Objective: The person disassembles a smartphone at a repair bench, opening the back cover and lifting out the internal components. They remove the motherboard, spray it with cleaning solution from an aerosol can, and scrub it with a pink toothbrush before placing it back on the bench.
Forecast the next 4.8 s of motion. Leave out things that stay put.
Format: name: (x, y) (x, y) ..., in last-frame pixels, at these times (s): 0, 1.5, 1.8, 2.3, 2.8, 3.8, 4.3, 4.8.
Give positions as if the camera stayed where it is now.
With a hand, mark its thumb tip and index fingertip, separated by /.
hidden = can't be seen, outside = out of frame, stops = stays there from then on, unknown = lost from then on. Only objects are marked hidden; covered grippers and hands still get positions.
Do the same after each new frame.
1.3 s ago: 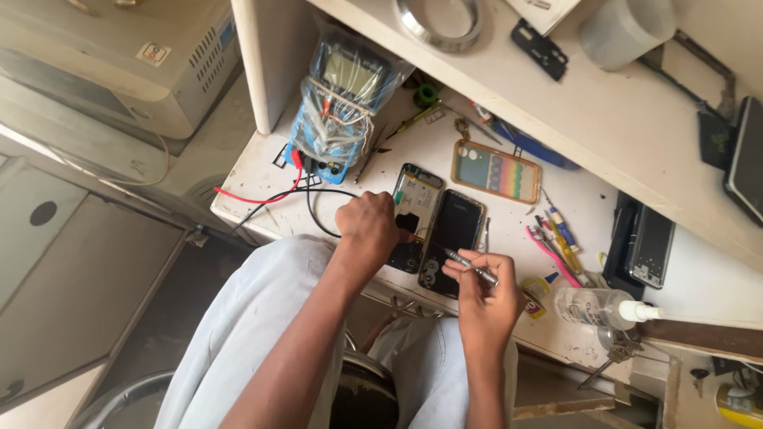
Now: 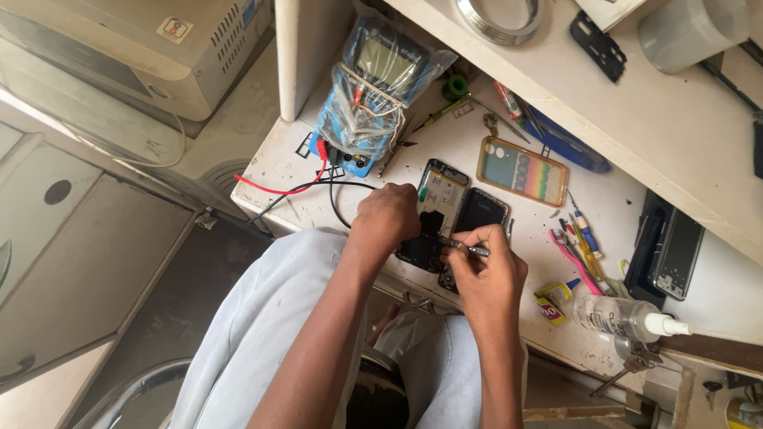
left hand: (406, 224)/(406, 212) (525, 210)/(505, 221) (516, 228)/(501, 234) (523, 248)/(502, 251) (548, 303)/(525, 294) (554, 420)/(538, 333) (577, 390)/(547, 295) (520, 345)/(492, 249)
right hand: (457, 245)/(469, 241) (610, 227)/(605, 207) (593, 241)/(603, 234) (605, 252)/(608, 246) (665, 335)/(669, 307) (689, 353)/(712, 344) (656, 325)/(695, 309) (560, 257)/(580, 248)

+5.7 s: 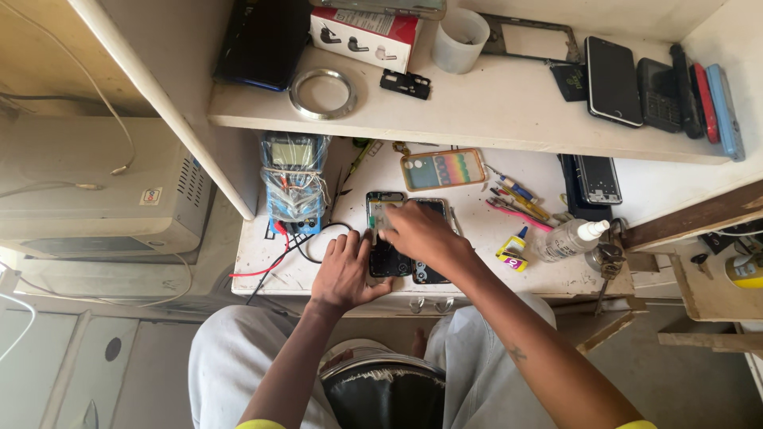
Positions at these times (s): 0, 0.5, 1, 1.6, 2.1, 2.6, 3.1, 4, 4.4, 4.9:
silver precision screwdriver: (398, 238) (398, 242) (402, 242) (411, 257) (418, 268) (426, 275) (425, 268) hidden hidden (395, 258)
left hand: (393, 281)/(366, 231) (396, 285)/(369, 239) (398, 285)/(371, 235) (399, 278)/(373, 232) (397, 282)/(370, 237) (388, 265)/(376, 235) (388, 266)/(377, 238) (380, 275)/(369, 241) (377, 271)/(367, 238) (376, 269)/(365, 237)
right hand: (385, 233)/(394, 222) (398, 247)/(386, 228) (407, 241)/(393, 226) (407, 237)/(411, 236) (412, 264)/(420, 264) (417, 275)/(421, 267) (417, 273)/(420, 270) (390, 264)/(403, 266) (390, 255)/(401, 260) (393, 262)/(401, 253)

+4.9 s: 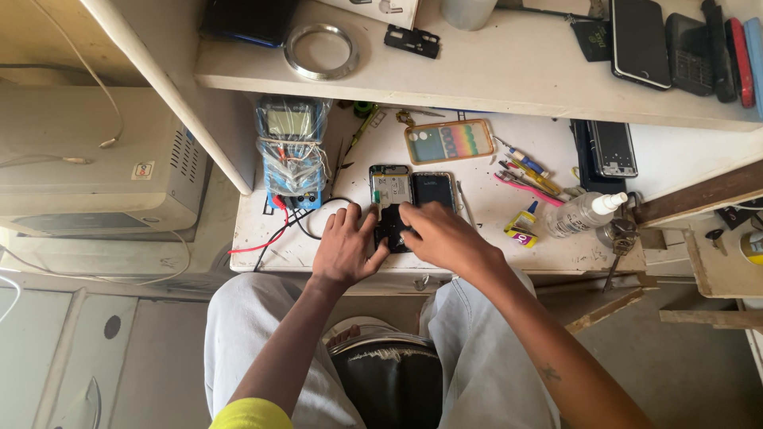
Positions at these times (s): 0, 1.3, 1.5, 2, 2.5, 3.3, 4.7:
left hand: (385, 243)/(372, 208) (391, 243)/(377, 205) (392, 242)/(377, 204) (399, 251)/(381, 204) outside/(402, 405) (465, 420)/(423, 372) (461, 400)/(437, 393)
right hand: (405, 234)/(414, 224) (411, 238)/(417, 229) (420, 245)/(412, 232) (386, 238)/(400, 236) (387, 307)/(401, 310) (424, 271)/(410, 239) (437, 277)/(432, 260)

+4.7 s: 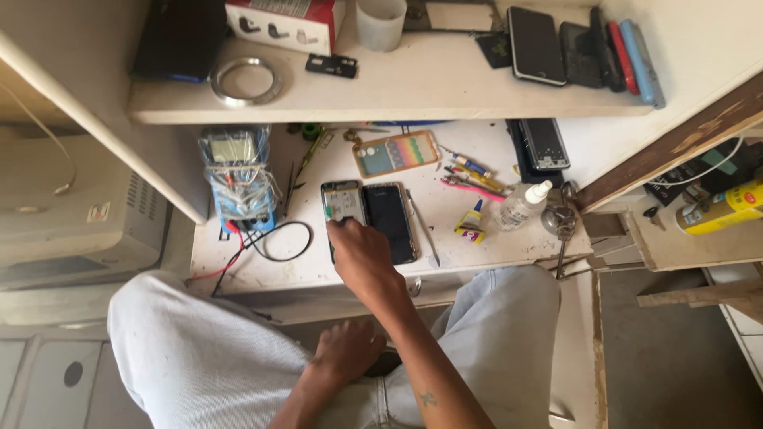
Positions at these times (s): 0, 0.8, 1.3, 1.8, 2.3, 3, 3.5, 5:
left hand: (379, 338)/(366, 339) (371, 302)/(360, 296) (378, 313)/(371, 315) (374, 299)/(348, 257) (373, 300)/(353, 258) (372, 305)/(352, 258) stops
right hand: (342, 246)/(337, 236) (350, 237)/(345, 218) (348, 237)/(342, 226) (350, 238)/(358, 232) (364, 232)/(368, 231) (357, 227)/(366, 225) (360, 232)/(371, 230) (357, 237)/(360, 234)

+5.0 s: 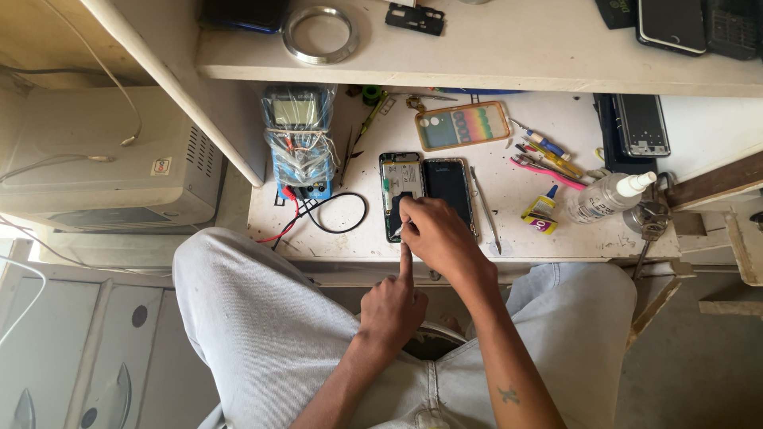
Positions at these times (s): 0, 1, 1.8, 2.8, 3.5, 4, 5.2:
right hand: (408, 222)/(412, 220) (397, 221)/(405, 226) (399, 219)/(402, 217) (402, 231)/(401, 232) (392, 224)/(402, 227) (380, 221)/(393, 220) (389, 225)/(397, 223)

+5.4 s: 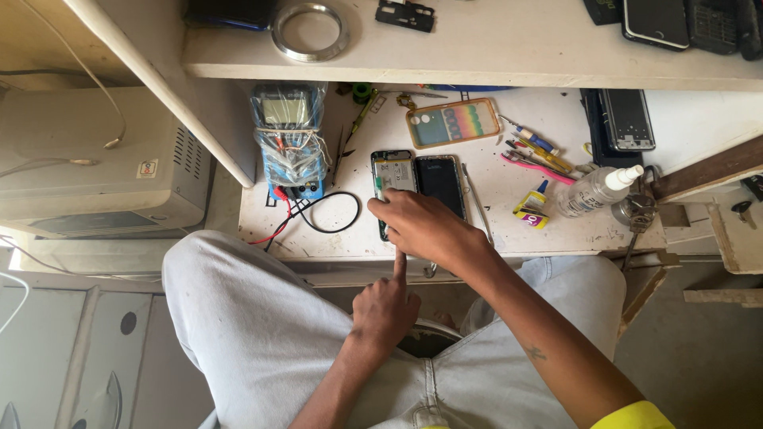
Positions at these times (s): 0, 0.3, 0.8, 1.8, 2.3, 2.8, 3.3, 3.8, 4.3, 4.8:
right hand: (391, 230)/(385, 214) (395, 227)/(386, 218) (395, 230)/(385, 217) (370, 224)/(380, 224) (371, 226)/(376, 217) (364, 220)/(374, 213) (368, 220)/(378, 212) (381, 221)/(379, 214) (382, 219)/(377, 203) (376, 213)/(394, 200)

